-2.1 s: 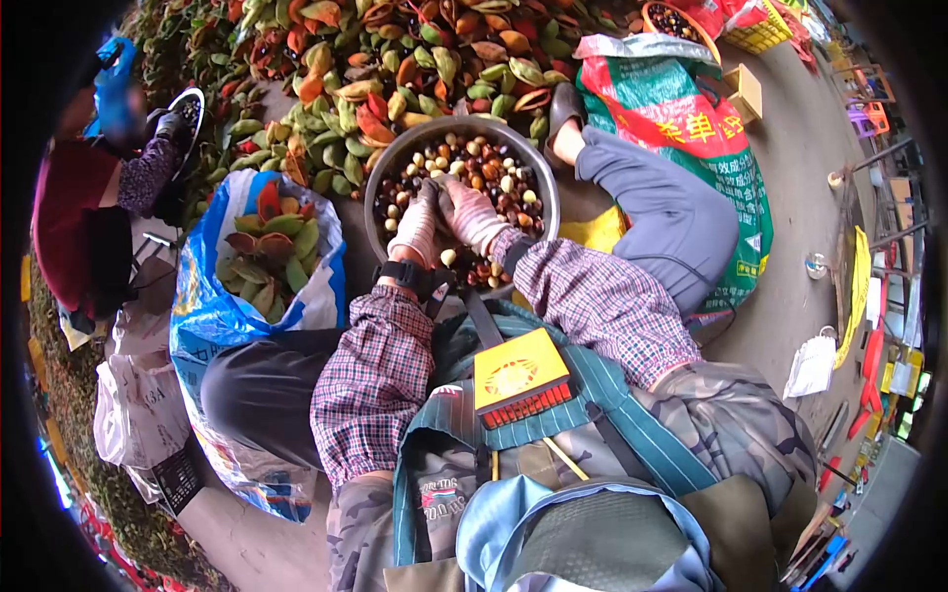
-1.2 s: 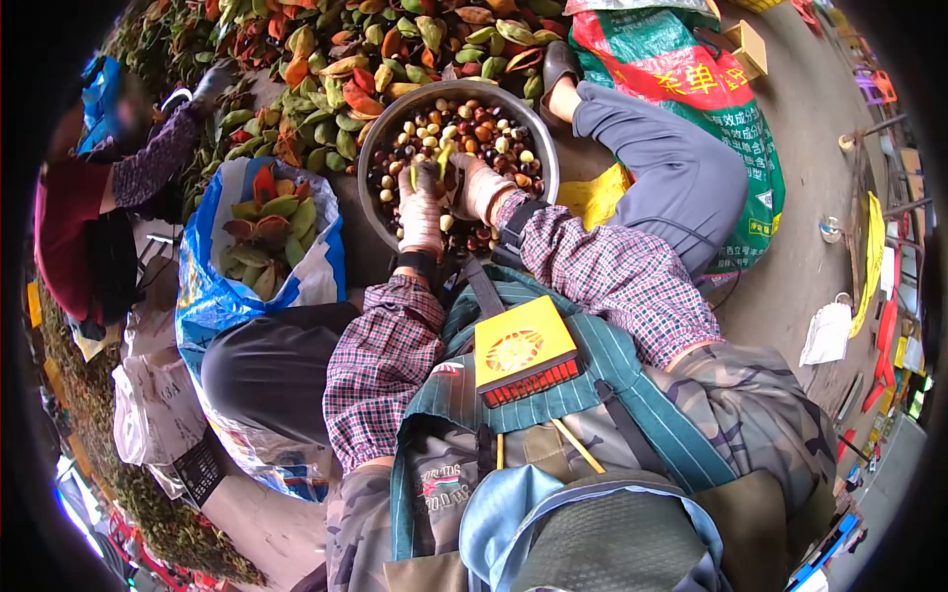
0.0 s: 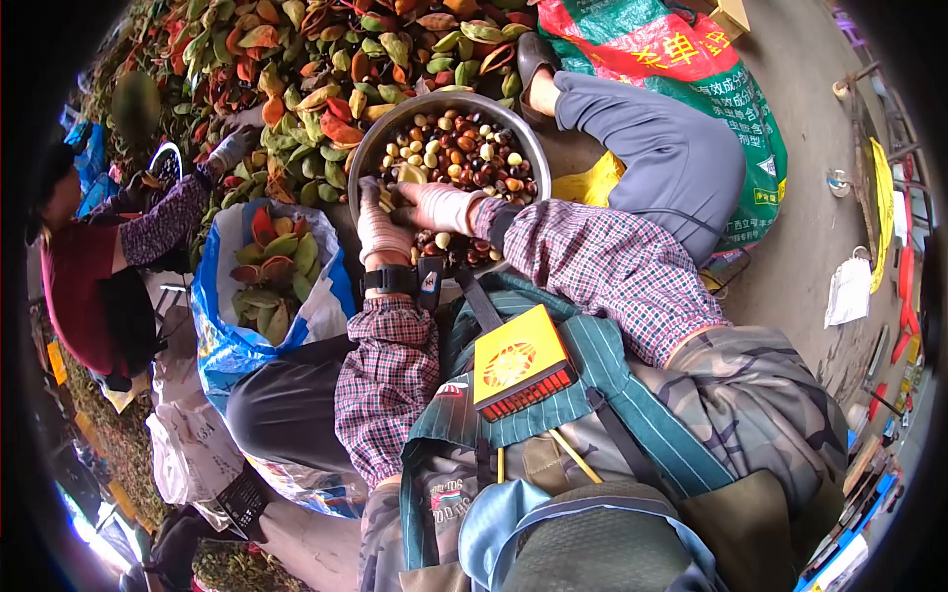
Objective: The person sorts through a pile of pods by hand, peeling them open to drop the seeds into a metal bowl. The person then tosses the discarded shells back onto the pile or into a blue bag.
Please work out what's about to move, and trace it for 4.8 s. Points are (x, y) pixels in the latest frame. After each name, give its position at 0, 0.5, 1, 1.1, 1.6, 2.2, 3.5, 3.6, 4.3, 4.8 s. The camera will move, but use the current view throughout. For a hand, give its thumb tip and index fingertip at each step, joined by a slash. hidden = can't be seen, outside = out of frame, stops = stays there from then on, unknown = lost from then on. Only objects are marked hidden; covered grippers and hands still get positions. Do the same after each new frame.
orange pod with tan inside: hidden hidden hidden hidden hidden (378, 103) (342, 193) (349, 185) (412, 195) (268, 248)
left hand: (357, 179)/(380, 173) (271, 269)/(255, 274) (316, 172)/(309, 164) (282, 204)/(274, 199) (282, 199)/(271, 193) (288, 220)/(271, 212) (319, 194)/(324, 194) (333, 184)/(327, 178) (358, 205)/(342, 195) (272, 253)/(248, 243)
right hand: (396, 215)/(393, 199) (420, 86)/(432, 78) (333, 163)/(323, 162) (324, 147)/(321, 138) (311, 152)/(292, 135) (361, 92)/(371, 88) (347, 207)/(333, 188) (362, 205)/(347, 192) (363, 157)/(358, 141) (347, 151)/(337, 129)

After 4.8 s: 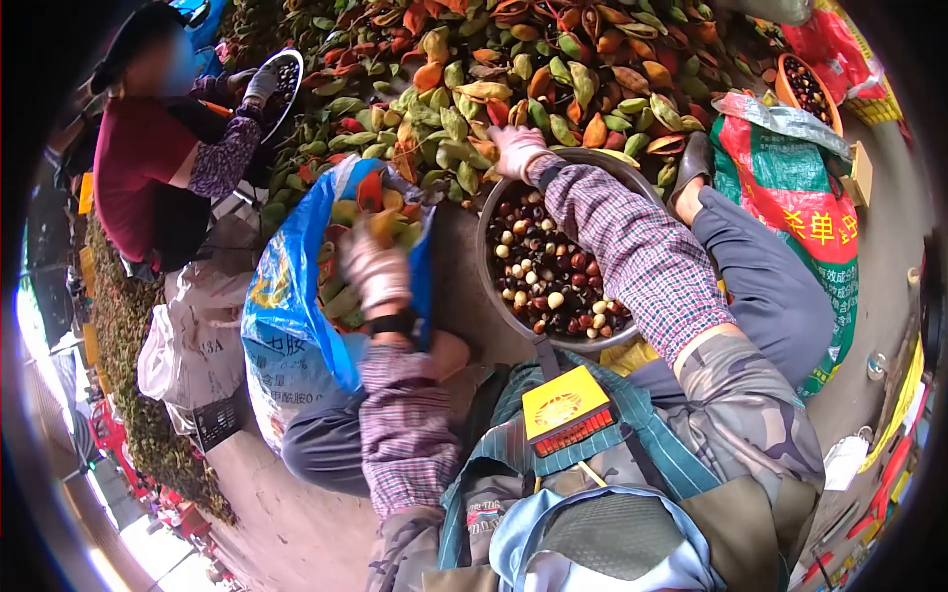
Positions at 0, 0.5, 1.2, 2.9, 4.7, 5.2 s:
orange pod with tan inside: (384, 228) (363, 292) stops
small olive-brown pod: (484, 149) (470, 183) (483, 228) (357, 216) hidden hidden
pale green pod: hidden hidden hidden (569, 127) (510, 226) (531, 221)
left hand: (390, 240)/(367, 216) (453, 171)/(466, 164) (476, 228)/(467, 217) (372, 231)/(340, 217) (504, 253)/(483, 216) (524, 231)/(516, 214)
right hand: (499, 164)/(496, 135) (478, 214)/(467, 179) (501, 221)/(500, 211) (571, 136)/(577, 127) (525, 241)/(508, 211) (533, 263)/(526, 234)

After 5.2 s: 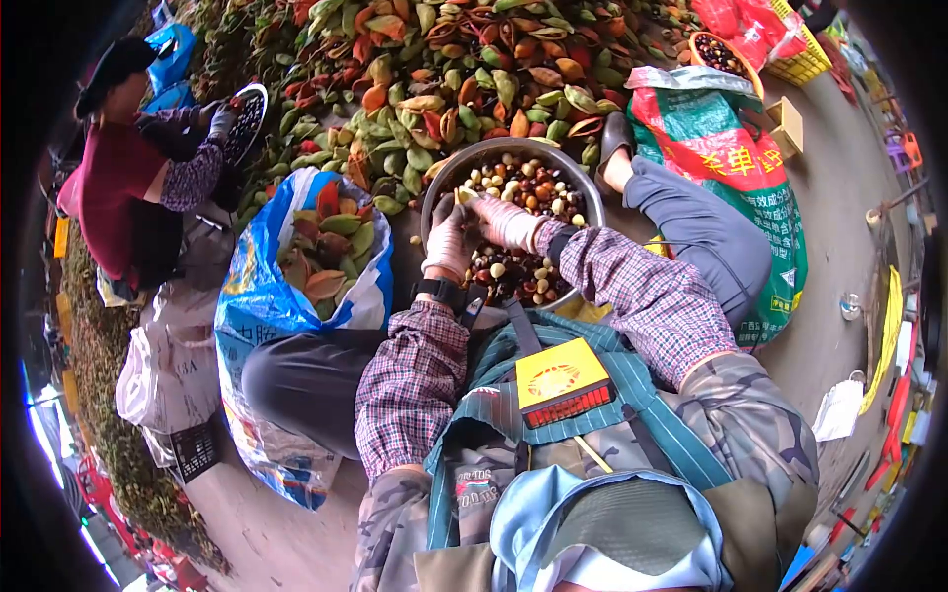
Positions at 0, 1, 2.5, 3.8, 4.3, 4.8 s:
pale green pod: (465, 197) (307, 228) hidden hidden hidden hidden
small red-orange pod: hidden hidden (487, 141) (306, 234) hidden hidden
green pod with yellow inside: hidden hidden hidden hidden (496, 82) (464, 144)
left hand: (459, 205)/(453, 196) (315, 235)/(309, 226) (493, 157)/(465, 135) (315, 239)/(305, 220) (439, 152)/(430, 134) (463, 147)/(453, 133)
right hand: (470, 231)/(461, 209) (511, 236)/(501, 233) (474, 126)/(473, 132) (510, 131)/(512, 125) (483, 91)/(497, 80) (461, 96)/(445, 116)

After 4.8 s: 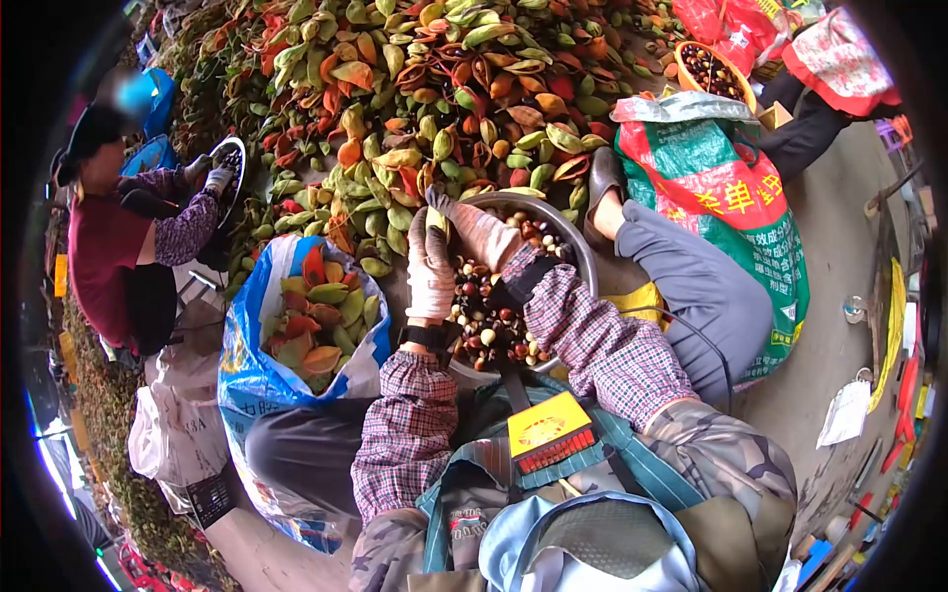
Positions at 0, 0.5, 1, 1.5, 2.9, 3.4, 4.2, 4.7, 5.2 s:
green pod with yellow inside: (437, 222) (445, 267) (458, 274) (441, 280) (426, 248) hidden hidden hidden hidden
left hand: (435, 229)/(425, 210) (441, 277)/(433, 262) (468, 284)/(455, 272) (419, 278)/(447, 271) (448, 264)/(433, 243) (336, 243)/(326, 241) (442, 216)/(413, 177) (345, 211)/(342, 209) (351, 213)/(348, 208)
right hand: (428, 169)/(415, 191) (437, 249)/(432, 244) (468, 251)/(454, 246) (455, 269)/(457, 258) (440, 254)/(441, 283) (478, 274)/(484, 275) (466, 282)/(461, 273) stops

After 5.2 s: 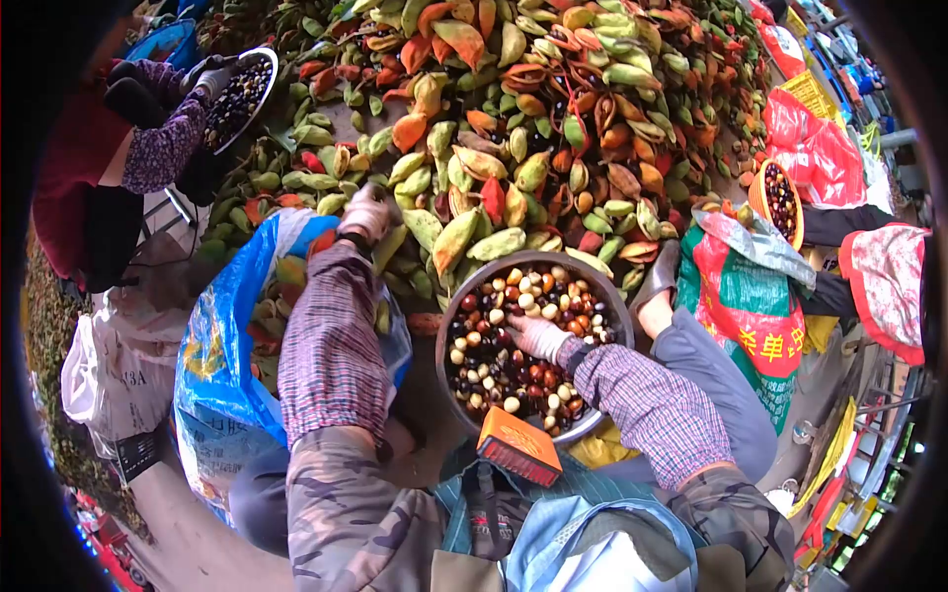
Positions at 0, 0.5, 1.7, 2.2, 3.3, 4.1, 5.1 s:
red-orange pod: hidden hidden hidden hidden hidden (428, 213) (349, 182)
left hand: (389, 204)/(385, 195) (451, 232)/(450, 223) (369, 143)/(366, 128) (402, 176)/(401, 165) (402, 194)/(403, 189) (425, 237)/(444, 211) (366, 191)/(371, 187)
right hand: (503, 333)/(501, 322) (501, 333)/(499, 320) (388, 145)/(385, 127) (364, 150)/(363, 139) (412, 186)/(410, 176) (462, 238)/(448, 217) (411, 179)/(402, 165)

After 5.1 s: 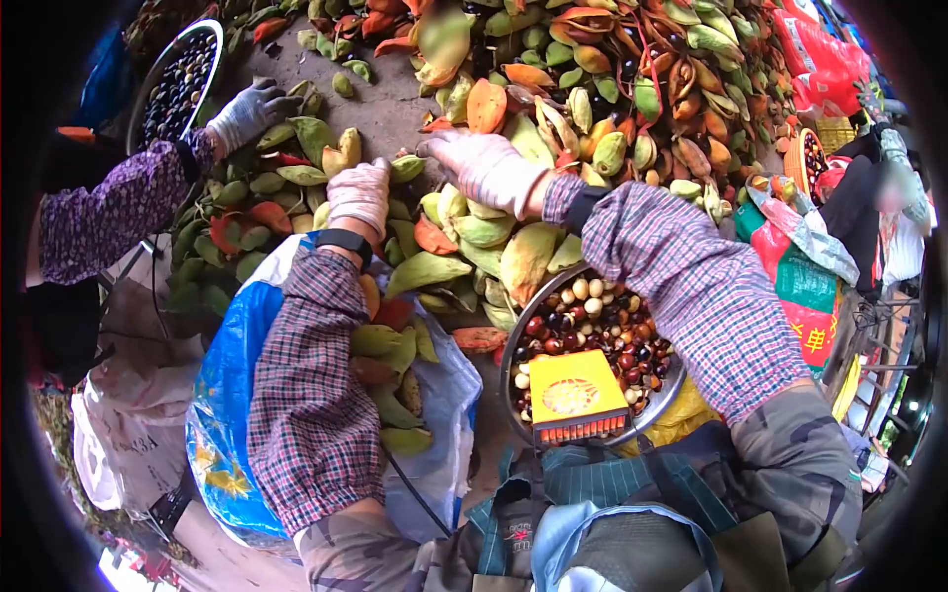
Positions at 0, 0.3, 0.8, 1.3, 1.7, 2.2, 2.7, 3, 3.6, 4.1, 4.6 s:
red-orange pod: (349, 178) (321, 169) (308, 200) hidden hidden hidden hidden hidden hidden hidden hidden
split orange pod: (486, 105) (486, 105) (486, 105) (486, 105) (454, 102) (610, 325) (622, 355) stops
handful of dark seeds: hidden hidden hidden hidden hidden hidden hidden hidden (466, 150) (440, 147) (450, 127)
left hand: (371, 180)/(375, 173) (319, 162)/(317, 142) (287, 167)/(301, 152) (408, 116)/(402, 106) (434, 103)/(433, 104) (567, 303)/(581, 280) (438, 131)/(436, 123) (445, 170)/(448, 159) (444, 162)/(431, 137) (447, 167)/(444, 148) (459, 149)/(448, 130)
right hand: (443, 166)/(426, 146) (419, 162)/(396, 152) (388, 183)/(380, 172) (438, 238)/(421, 217) (434, 233)/(424, 218) (656, 318)/(645, 304) (467, 101)/(447, 92) (504, 128)/(478, 120) (477, 123)/(475, 115) (454, 140)/(457, 137) (464, 155)/(453, 122)

